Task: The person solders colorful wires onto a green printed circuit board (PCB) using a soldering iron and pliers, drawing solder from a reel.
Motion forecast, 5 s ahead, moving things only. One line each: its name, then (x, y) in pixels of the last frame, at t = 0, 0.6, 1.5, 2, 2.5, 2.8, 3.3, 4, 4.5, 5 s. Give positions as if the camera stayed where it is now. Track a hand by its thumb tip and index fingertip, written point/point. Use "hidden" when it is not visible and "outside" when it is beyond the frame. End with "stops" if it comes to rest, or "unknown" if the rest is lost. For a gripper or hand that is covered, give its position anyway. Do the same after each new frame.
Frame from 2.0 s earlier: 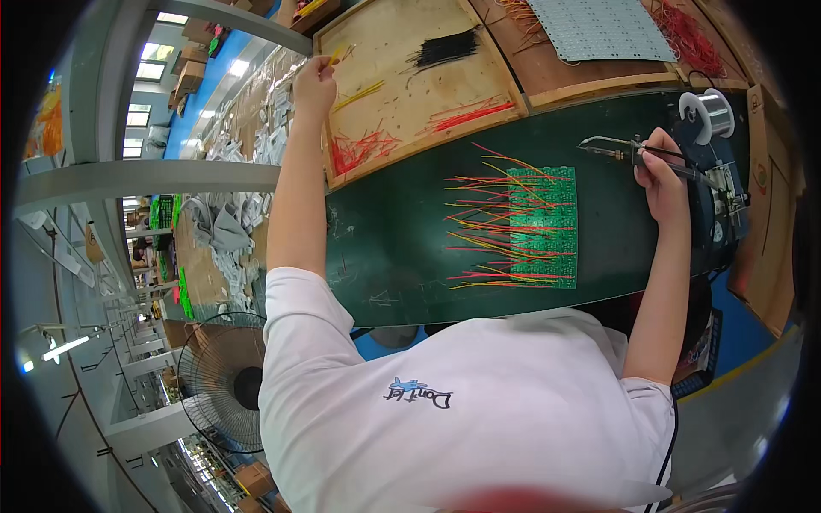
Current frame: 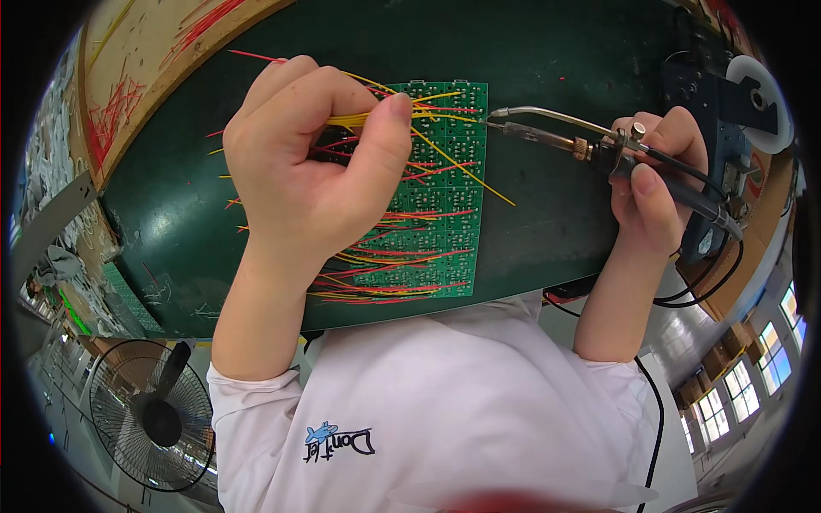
soldering iron with solder feed tube: (605, 154) (619, 157) (621, 179) (612, 185) (612, 186) (612, 185) (622, 177) (616, 220) (588, 230) (585, 226)
bunch of yellow wires: (359, 121) (360, 116) (400, 188) (387, 189) (396, 198) (400, 197) (376, 196) (411, 236) (406, 223) (410, 221)
single yellow wire: (462, 168) (464, 166) (464, 116) (544, 147) stops
left hand: (388, 106)/(367, 122) (390, 93)/(363, 119) (357, 179)/(334, 210) (403, 169)/(382, 188) (417, 177)/(396, 197) (419, 175)/(402, 194) (398, 177)/(382, 198) (420, 222)/(401, 240) (419, 205)/(404, 226) (419, 203)/(406, 226)
right hand: (637, 177)/(653, 158) (653, 179)/(662, 159) (656, 196)/(666, 180) (650, 204)/(665, 185) (651, 214)/(664, 183) (649, 211)/(663, 181) (664, 202)/(669, 172) (650, 238)/(665, 215) (621, 258)/(642, 224) (614, 258)/(637, 222)

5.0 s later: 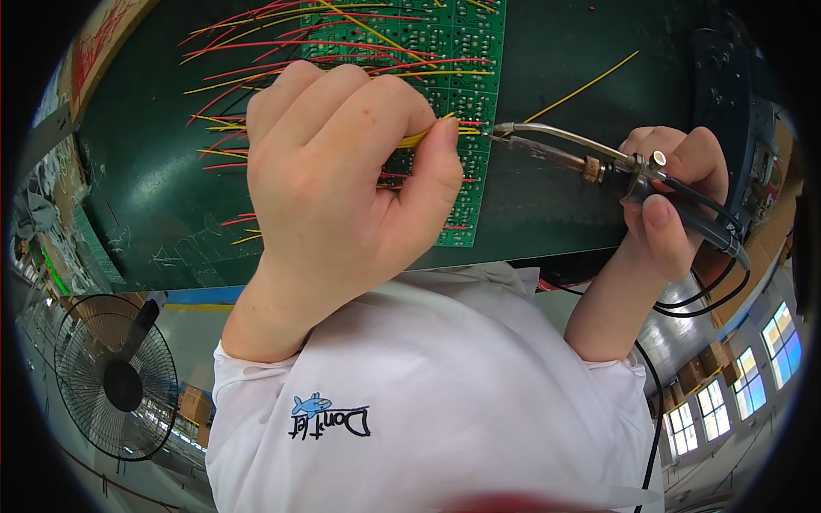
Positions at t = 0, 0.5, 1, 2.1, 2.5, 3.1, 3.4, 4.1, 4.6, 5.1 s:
soldering iron with solder feed tube: (614, 177) (634, 180) (616, 176) (628, 227) (613, 222) (597, 222) (597, 222) (629, 216) (603, 262) (596, 255)
bunch of yellow wires: (414, 139) (413, 137) (414, 141) (286, 199) (415, 191) (419, 196) (417, 196) (406, 183) (451, 245) (422, 224)
left hand: (427, 121)/(409, 142) (423, 121)/(407, 139) (424, 122)/(408, 140) (302, 180)/(285, 196) (420, 171)/(412, 188) (413, 180)/(406, 194) (414, 178)/(407, 192) (390, 177)/(377, 190) (419, 235)/(410, 243) (416, 211)/(405, 220)
right hand: (650, 213)/(668, 184) (672, 215)/(682, 183) (651, 207)/(673, 185) (663, 259)/(682, 224) (642, 257)/(663, 224) (623, 261)/(651, 225) (626, 262)/(651, 224) (664, 259)/(675, 223) (635, 295)/(657, 260) (628, 290)/(658, 259)

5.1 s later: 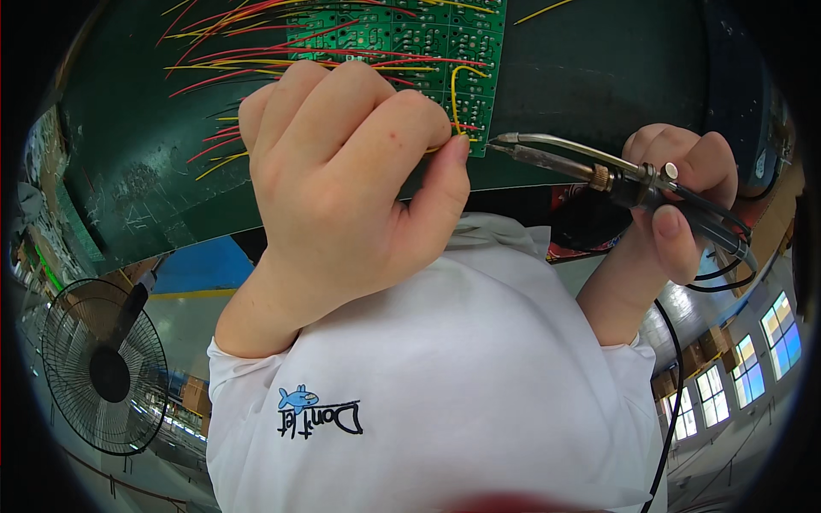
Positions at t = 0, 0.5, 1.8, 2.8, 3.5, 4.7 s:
soldering iron with solder feed tube: (622, 186) (613, 186) (653, 174) (647, 186) (649, 180) (607, 194)
right hand: (659, 218)/(682, 192) (647, 220)/(671, 192) (673, 195)/(668, 176) (658, 207)/(659, 185) (669, 206)/(669, 183) (632, 228)/(662, 199)

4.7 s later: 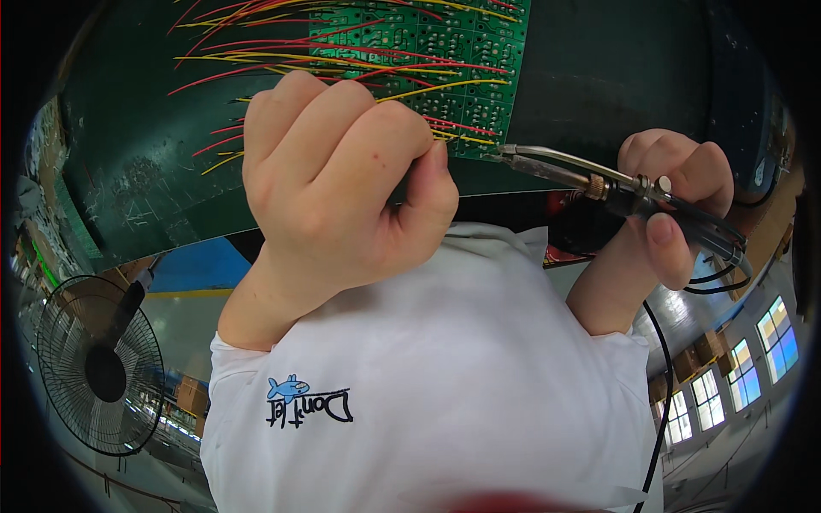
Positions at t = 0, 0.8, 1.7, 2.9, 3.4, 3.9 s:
soldering iron with solder feed tube: (620, 195) (642, 199) (651, 170) (638, 170) (654, 171) (677, 144)
small bunch of black wires: (452, 155) (408, 190) hidden hidden hidden hidden
left hand: (411, 136)/(398, 152) (418, 134)/(404, 145) (442, 85)/(436, 84) (436, 89)/(437, 89) (405, 70)/(385, 52) (437, 34)/(440, 22)
right hand: (647, 232)/(675, 202) (673, 235)/(690, 204) (690, 206)/(704, 177) (670, 211)/(692, 175) (690, 213)/(703, 179) (712, 181)/(721, 150)

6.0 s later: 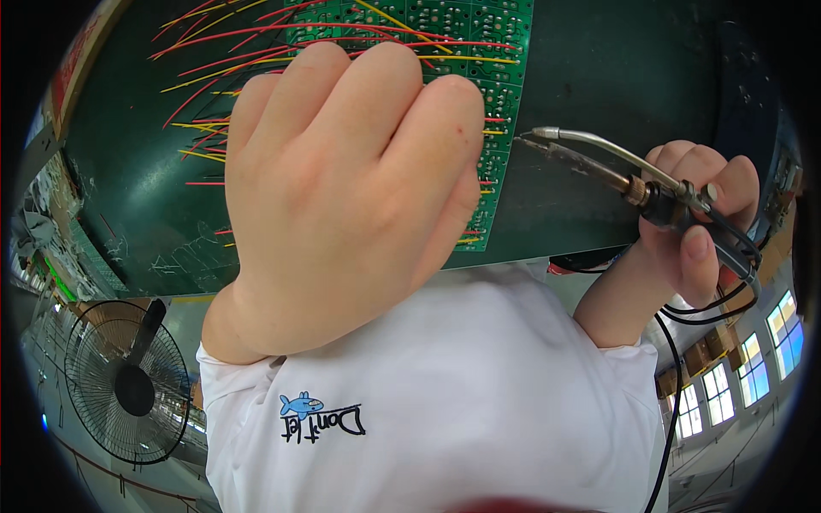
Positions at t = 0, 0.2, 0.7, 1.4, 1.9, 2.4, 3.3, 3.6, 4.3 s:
soldering iron with solder feed tube: (657, 203) (668, 197) (683, 174) (667, 173) (669, 170) (706, 160) (675, 112) (673, 106) (694, 99)
left hand: (435, 133)/(427, 135) (429, 111)/(404, 103) (479, 76)/(509, 61) (424, 77)/(439, 74) (421, 79)/(438, 75) outside outside (425, 3)/outside outside
right hand: (688, 242)/(708, 210) (700, 241)/(713, 207) (724, 220)/(731, 188) (701, 218)/(724, 179) (705, 213)/(724, 175) (743, 196)/(741, 164) (727, 152)/(729, 128) (726, 143)/(728, 125) (736, 132)/(730, 118)

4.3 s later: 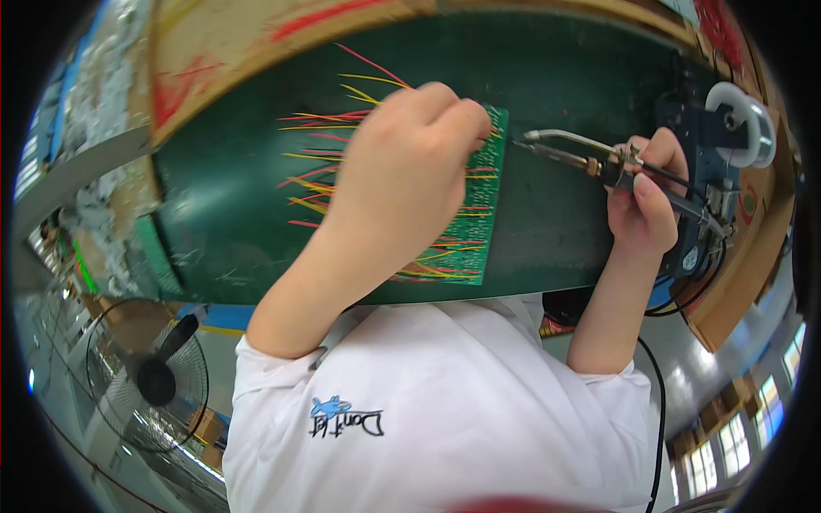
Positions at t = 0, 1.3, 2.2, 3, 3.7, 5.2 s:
soldering iron with solder feed tube: (611, 172) (621, 138) (635, 134) (628, 131) (635, 128) (638, 126)
bare green circuit board: (156, 253) (156, 253) (156, 253) (156, 253) (156, 253) (184, 222)
left hand: (456, 133)/(472, 129) (204, 86)/(195, 89) (192, 64)/(189, 62) (196, 72)/(199, 65) (172, 52)/(179, 38) (149, 232)/(158, 235)
right hand: (639, 184)/(646, 175) (638, 145)/(645, 149) (648, 141)/(653, 152) (651, 141)/(650, 151) stops

